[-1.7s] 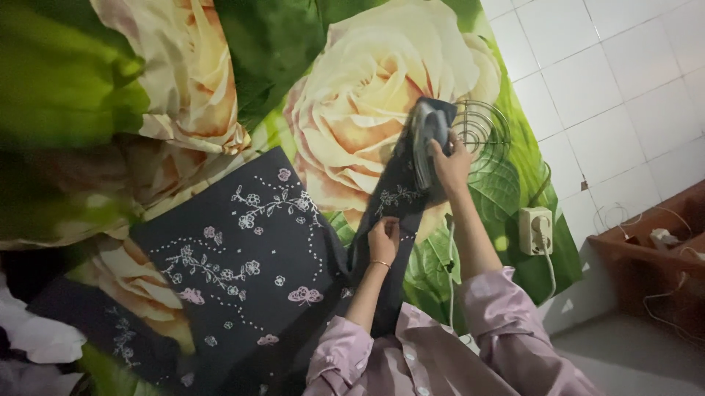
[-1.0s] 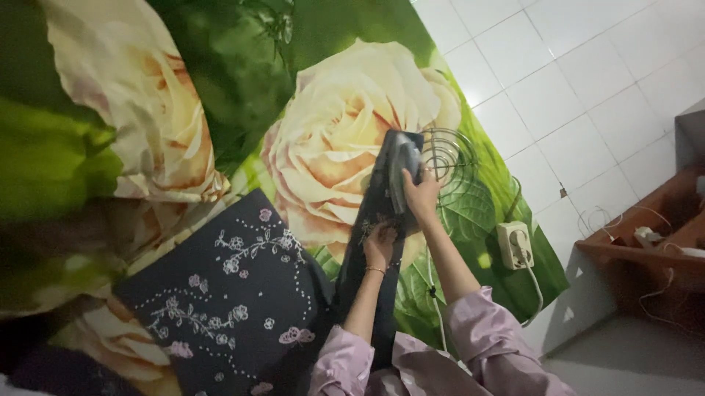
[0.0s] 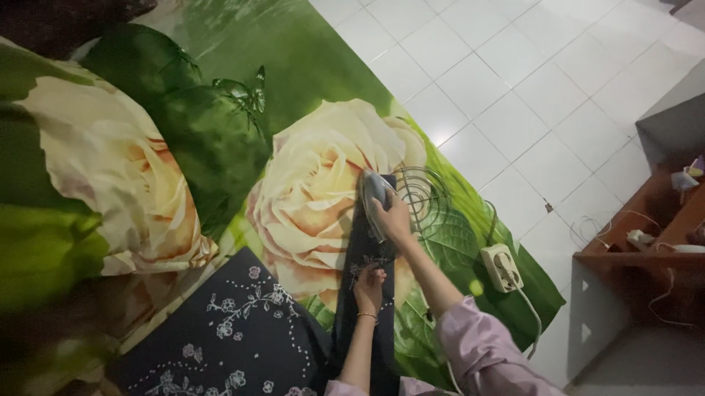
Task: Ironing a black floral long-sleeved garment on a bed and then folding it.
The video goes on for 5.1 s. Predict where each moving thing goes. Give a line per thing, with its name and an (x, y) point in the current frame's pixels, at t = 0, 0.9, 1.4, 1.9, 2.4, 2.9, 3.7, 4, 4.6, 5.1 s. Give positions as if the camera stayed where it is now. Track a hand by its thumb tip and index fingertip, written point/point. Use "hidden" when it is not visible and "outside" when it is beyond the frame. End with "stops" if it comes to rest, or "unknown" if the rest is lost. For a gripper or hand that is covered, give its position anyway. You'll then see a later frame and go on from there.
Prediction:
grey electric clothes iron: (378, 204) (393, 259) (396, 318) (404, 383) outside outside outside outside outside outside
left hand: (379, 267)/(379, 265) (385, 309)/(383, 305) (392, 349)/(391, 341) (387, 394)/(386, 389) outside outside outside outside outside outside
right hand: (373, 199)/(384, 186) (393, 257)/(402, 244) (402, 326)/(408, 305) (407, 392)/(412, 364) outside outside outside outside outside outside

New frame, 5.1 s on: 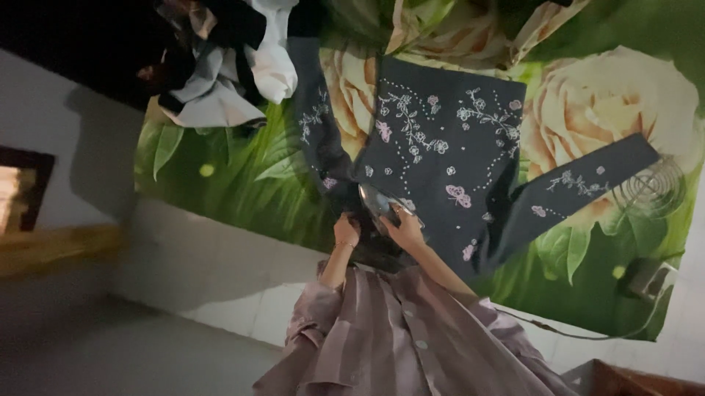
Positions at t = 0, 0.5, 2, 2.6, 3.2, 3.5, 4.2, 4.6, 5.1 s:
grey electric clothes iron: (380, 208) (347, 189) (350, 184) (366, 187) (353, 192) (367, 192) (342, 171) (345, 173) (367, 164)
black floral long-sleeved top: (434, 168) (431, 163) (426, 154) (430, 159) (428, 162) (431, 165) (432, 157) (431, 153) (432, 149)
left hand: (350, 223)/(344, 208) (336, 199)/(334, 196) (322, 162)/(311, 167) (334, 145)/(333, 152) (327, 171)/(309, 172) (327, 185)/(316, 187) (316, 147)/(303, 152) (328, 121)/(306, 120) (323, 91)/(309, 82)
right hand: (382, 219)/(394, 204) (349, 194)/(364, 180) (350, 198)/(360, 183) (366, 195)/(378, 188) (356, 204)/(365, 189) (369, 199)/(378, 197) (334, 174)/(347, 165) (339, 179)/(352, 189) (356, 175)/(368, 170)

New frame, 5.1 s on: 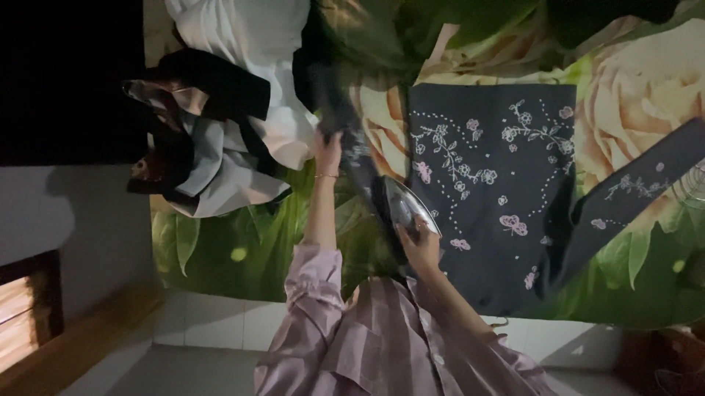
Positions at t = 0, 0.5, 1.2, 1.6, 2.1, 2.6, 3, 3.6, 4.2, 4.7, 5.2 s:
grey electric clothes iron: (409, 211) (383, 212) (363, 183) (365, 170) (348, 154) (346, 162) (358, 193) (363, 241) (425, 241) (422, 260) (449, 286)
black floral long-sleeved top: (487, 196) (485, 198) (483, 192) (485, 191) (486, 191) (483, 190) (474, 214) (474, 214) (474, 214) (476, 226) (479, 219)
left hand: (338, 129)/(319, 120) (321, 143)/(317, 147) (324, 149)/(317, 153) (319, 144)/(316, 151) (323, 151)/(308, 152) (321, 170)/(314, 170) (330, 201)/(332, 209) (328, 225)/(332, 236) (377, 260)/(357, 272) (387, 265)/(378, 262) (380, 262)/(374, 259)
right hand: (400, 227)/(411, 216) (382, 227)/(390, 210) (359, 192)/(368, 173) (357, 177)/(370, 164) (345, 160)/(363, 150) (342, 168)/(351, 153) (356, 207)/(366, 187) (360, 253)/(366, 240) (426, 244)/(445, 235) (425, 268)/(440, 253) (458, 299)/(462, 283)

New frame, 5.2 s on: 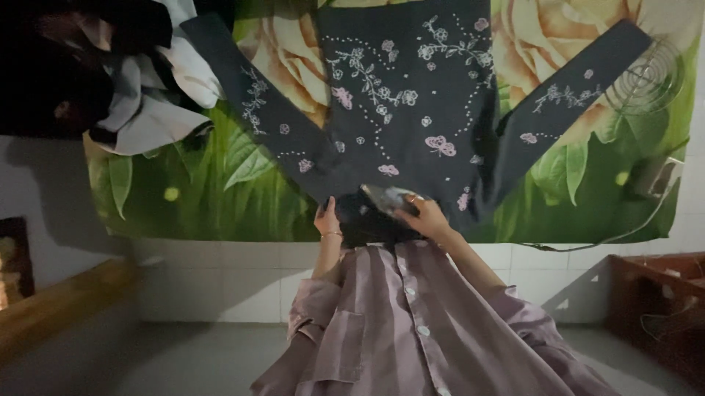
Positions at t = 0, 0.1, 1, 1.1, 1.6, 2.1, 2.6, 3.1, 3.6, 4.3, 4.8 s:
grey electric clothes iron: (390, 201) (407, 190) (441, 166) (448, 161) (423, 157) (436, 154) (420, 104) (452, 79) (479, 96) (438, 37) (402, 36)
left hand: (331, 195)/(328, 196) (341, 198)/(335, 197) (354, 204)/(346, 213) (351, 202)/(339, 211) (386, 185)/(376, 165) (391, 186)/(380, 160) (390, 166)/(379, 146) (399, 148)/(395, 128) (421, 145)/(421, 124) (403, 83)/(390, 59) (388, 76)/(376, 54)
right hand: (398, 212)/(404, 198) (412, 198)/(418, 187) (446, 166)/(454, 160) (452, 158)/(465, 147) (425, 160)/(440, 144) (438, 155)/(449, 145) (422, 105)/(431, 104) (457, 79)/(471, 76) (484, 94)/(497, 92) (438, 38)/(453, 26) (403, 35)/(411, 29)

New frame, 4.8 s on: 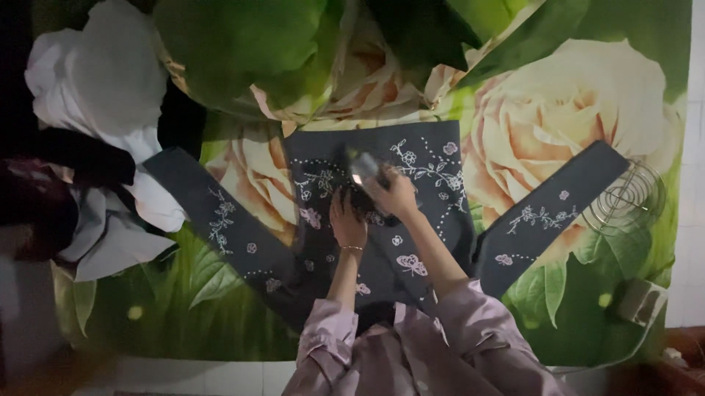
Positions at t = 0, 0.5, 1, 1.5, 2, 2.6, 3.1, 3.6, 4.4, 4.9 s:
grey electric clothes iron: (369, 178) (370, 206) (386, 293) (382, 343) (391, 369) (401, 359) (464, 362) (609, 339) (679, 225) outside
left hand: (359, 205)/(347, 187) (350, 244)/(339, 225) (346, 288)/(336, 271) (338, 311)/(339, 305) (330, 317)/(331, 310) (342, 317)/(343, 313) (459, 360)/(452, 346) (585, 338)/(574, 325) (657, 231)/(640, 218) (641, 239)/(639, 233)
right hand: (369, 180)/(378, 169) (374, 209)/(383, 192) (385, 301)/(393, 282) (381, 348)/(384, 325) (397, 375)/(394, 349) (405, 360)/(414, 339) (458, 363)/(471, 346) (580, 340)/(605, 326) (668, 233)/(683, 223) (675, 241)/outside

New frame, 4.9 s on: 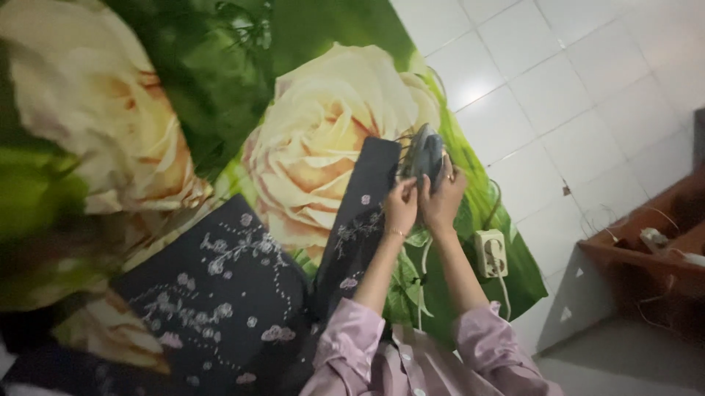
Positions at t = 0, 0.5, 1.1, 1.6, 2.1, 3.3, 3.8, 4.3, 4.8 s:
grey electric clothes iron: (424, 157) (395, 174) stops
black floral long-sleeved top: (226, 321) (226, 321) (226, 321) (224, 305) (224, 303) (239, 306) (237, 312) (221, 319) (206, 326)
left hand: (415, 186)/(416, 178) (335, 278)/(332, 270) (284, 366)/(277, 353) outside/(279, 373) (249, 381)/(247, 371) (309, 352)/(309, 351) (310, 312)/(311, 310) (362, 278)/(341, 252) (354, 261)/(349, 250)
right hand: (428, 176)/(447, 155) (339, 282)/(337, 265) (291, 367)/(285, 350) (316, 390)/(288, 366) (311, 356)/(306, 331) (358, 254)/(364, 252) (351, 243)/(359, 234) (361, 235)/(364, 231) (364, 212)/(366, 217)

